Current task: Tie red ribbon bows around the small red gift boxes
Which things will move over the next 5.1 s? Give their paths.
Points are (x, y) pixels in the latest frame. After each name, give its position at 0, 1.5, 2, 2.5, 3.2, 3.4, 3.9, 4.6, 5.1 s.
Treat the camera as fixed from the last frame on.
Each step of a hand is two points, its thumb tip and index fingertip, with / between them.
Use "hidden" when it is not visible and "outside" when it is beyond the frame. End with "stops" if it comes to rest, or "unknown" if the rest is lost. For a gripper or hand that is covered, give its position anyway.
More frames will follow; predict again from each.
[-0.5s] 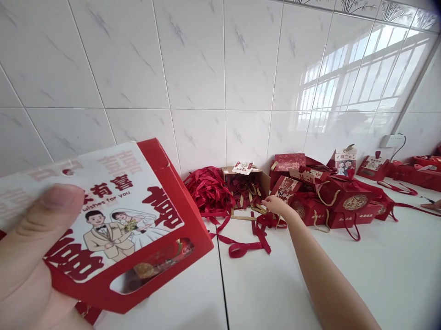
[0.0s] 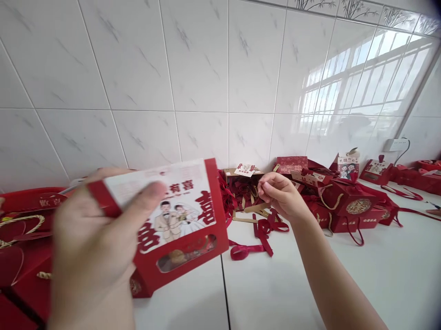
red and white gift box with wedding couple print: hidden (239, 216) (239, 220) (240, 218) (250, 217) (253, 217) (242, 224) (243, 222) (251, 213)
gold strap handle: (274, 173) (259, 228) (259, 224) (260, 218) (259, 231) (259, 235) (253, 238) (258, 233) (227, 203)
right hand: (260, 185)/(257, 187) (259, 214)/(257, 214) (262, 212)/(261, 216) (266, 208)/(265, 209) (259, 209)/(266, 203) (263, 213)/(272, 212) (250, 230)/(266, 212) (252, 212)/(265, 206) (257, 201)/(272, 204)

